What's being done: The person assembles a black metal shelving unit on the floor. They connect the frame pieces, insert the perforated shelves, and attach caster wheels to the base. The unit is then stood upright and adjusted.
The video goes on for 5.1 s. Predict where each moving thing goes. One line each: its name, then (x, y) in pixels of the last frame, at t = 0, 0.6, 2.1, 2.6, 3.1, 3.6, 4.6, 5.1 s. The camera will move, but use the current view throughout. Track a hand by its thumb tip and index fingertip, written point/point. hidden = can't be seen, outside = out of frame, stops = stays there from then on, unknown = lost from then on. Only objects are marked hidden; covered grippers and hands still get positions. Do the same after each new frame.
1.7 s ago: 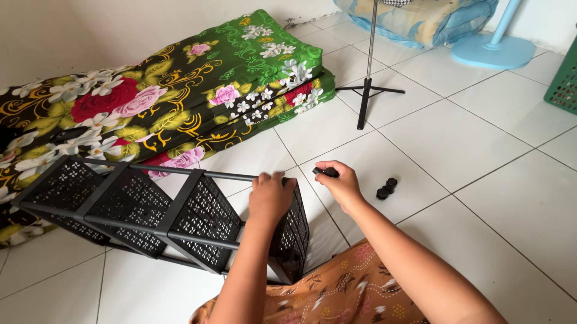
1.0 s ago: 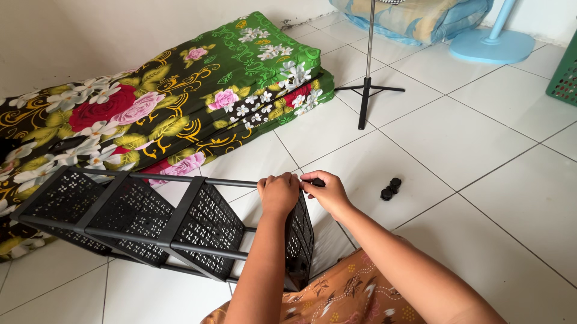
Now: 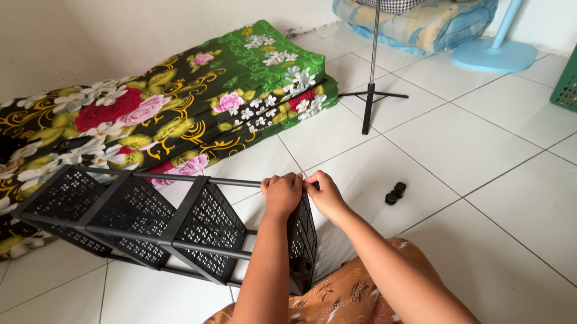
black shelving unit: (173, 227) (169, 225) (167, 228) (165, 230) stops
black caster wheel: (315, 184) (307, 181) (296, 185) (296, 184) (296, 184) (298, 180) (310, 194) (311, 196)
left hand: (299, 176)/(298, 186) (296, 176)/(294, 183) (282, 164)/(292, 184) stops
right hand: (304, 184)/(307, 184) (303, 183)/(305, 180) (286, 192)/(300, 187) (285, 189)/(298, 187) (283, 190)/(297, 186) (293, 178)/(296, 177) (301, 186)/(306, 187) (304, 190)/(307, 190)

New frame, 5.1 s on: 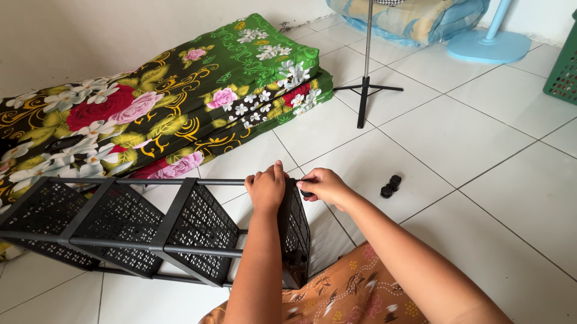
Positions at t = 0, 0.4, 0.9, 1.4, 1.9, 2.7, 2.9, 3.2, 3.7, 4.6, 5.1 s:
black shelving unit: (160, 229) (161, 229) (157, 227) (153, 231) (156, 233) (166, 222) (167, 223) (150, 223) (153, 226) (175, 236) (177, 222)
black caster wheel: (307, 190) (305, 189) (305, 181) (301, 179) (303, 191) (303, 195) (303, 195) (300, 180) (301, 179) (321, 222) (314, 208)
left hand: (278, 163)/(287, 180) (280, 164)/(282, 180) (284, 166)/(281, 177) (282, 167)/(281, 180) (286, 177)/(280, 187) (285, 171)/(281, 188) (285, 171)/(281, 188) (280, 160)/(276, 176) (291, 171)/(284, 169) (301, 211)/(292, 216) (303, 207)/(294, 218)
right hand: (300, 184)/(303, 184) (303, 185)/(303, 186) (300, 188)/(299, 180) (297, 189)/(297, 181) (302, 163)/(296, 174) (289, 157)/(283, 180) (288, 158)/(283, 179) (280, 145)/(265, 165) (292, 149)/(285, 162) (314, 196)/(305, 204) (314, 198)/(305, 185)

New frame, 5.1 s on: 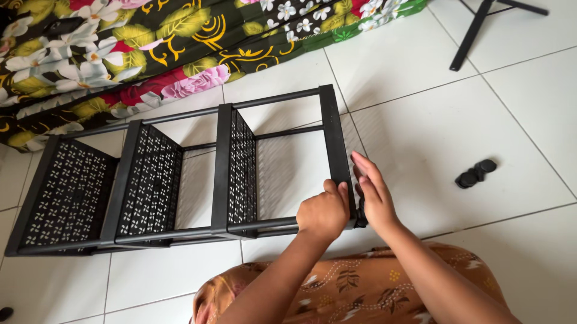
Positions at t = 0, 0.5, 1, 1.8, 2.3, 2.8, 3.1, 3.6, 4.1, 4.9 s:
black shelving unit: (185, 176) (186, 177) (182, 180) (184, 174) (158, 199) (163, 238) (177, 220) (272, 170) (272, 170) (172, 228)
black caster wheel: (360, 190) (366, 207) (367, 205) (368, 195) (373, 205) hidden hidden hidden hidden hidden
black caster wheel: (467, 179) (467, 179) (467, 179) (467, 179) (467, 179) (467, 179) (467, 179) (453, 173) (442, 169) (409, 206)
left hand: (345, 186)/(330, 194) (346, 186)/(334, 198) (344, 183)/(336, 199) (347, 131)/(333, 128) (358, 172)/(352, 164) (367, 168)/(355, 161) (395, 138)/(368, 113) (427, 164)/(444, 149) (414, 146)/(403, 116) (375, 158)/(349, 129)
right hand: (362, 177)/(356, 155) (368, 183)/(368, 198) (372, 188)/(368, 206) (364, 187)/(365, 193) (381, 155)/(399, 129) (358, 182)/(364, 146) (396, 191)/(414, 167) (437, 180)/(439, 163) (433, 170)/(444, 155) (382, 195)/(381, 188)

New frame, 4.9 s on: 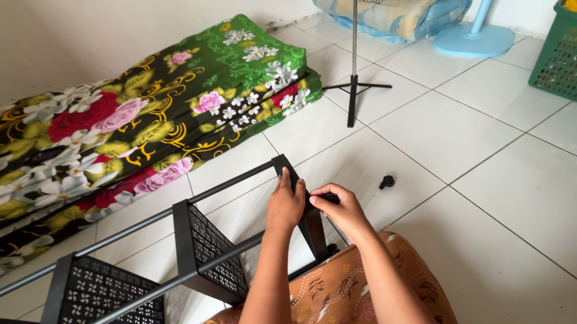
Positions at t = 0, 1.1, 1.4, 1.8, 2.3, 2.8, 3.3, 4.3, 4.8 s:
black caster wheel: (328, 199) (327, 201) (326, 199) (324, 199) (322, 198) (321, 201) (314, 212) hidden hidden
left hand: (302, 180)/(283, 168) (301, 182)/(280, 170) (301, 182)/(280, 170) (302, 182)/(279, 170) (301, 183)/(279, 170) (289, 187)/(280, 172) stops
right hand: (313, 200)/(312, 197) (317, 203)/(320, 203) (318, 200)/(319, 202) (316, 200)/(318, 201) (315, 198)/(317, 200) (300, 220)/(317, 201) (298, 229)/(310, 193) (304, 225)/(309, 191) (302, 222)/(308, 194)

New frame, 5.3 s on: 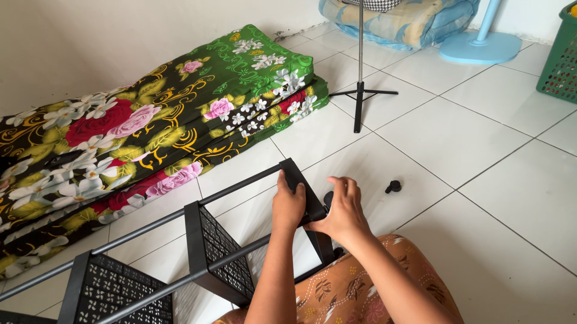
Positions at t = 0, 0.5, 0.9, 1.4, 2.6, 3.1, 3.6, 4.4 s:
black shelving unit: (171, 270) (169, 269) (169, 269) (171, 269) (275, 200) (275, 200) (185, 261) (163, 269)
black caster wheel: (329, 199) (325, 201) (325, 201) (325, 202) hidden hidden (331, 221) hidden
black caster wheel: (394, 186) (394, 186) (394, 186) (394, 186) (386, 186) (380, 181) (344, 162) (319, 148)
left hand: (300, 187)/(278, 175) (302, 184)/(279, 175) (302, 183)/(278, 173) (301, 183)/(279, 174) (386, 177)/(380, 163) (380, 169)/(374, 148) (297, 164)/(290, 170) (296, 168)/(293, 176)
right hand: (309, 226)/(330, 178) (312, 225)/(325, 198) (313, 224)/(323, 197) (306, 224)/(323, 197) (378, 198)/(378, 192) (370, 183)/(372, 182) (338, 154)/(339, 154) (316, 146)/(319, 140)

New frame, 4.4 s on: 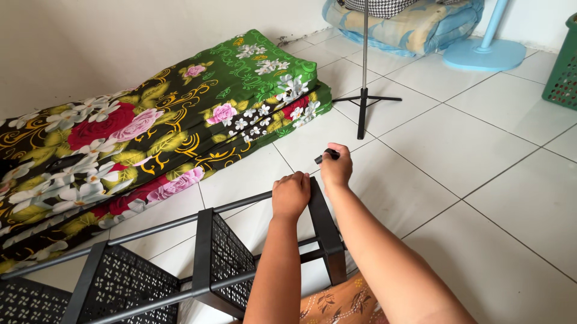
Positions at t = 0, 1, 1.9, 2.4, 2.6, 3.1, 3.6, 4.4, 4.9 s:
black caster wheel: (330, 155) (328, 175) stops
left hand: (306, 175)/(303, 183) (315, 178)/(313, 179) stops
right hand: (326, 153)/(330, 146) (326, 173)/(334, 166) (326, 174)/(332, 169) (325, 176)/(332, 170) (326, 176)/(332, 170) (331, 174)/(334, 168) (334, 172)/(332, 167) (327, 169)/(328, 171) (340, 172)/(331, 175)

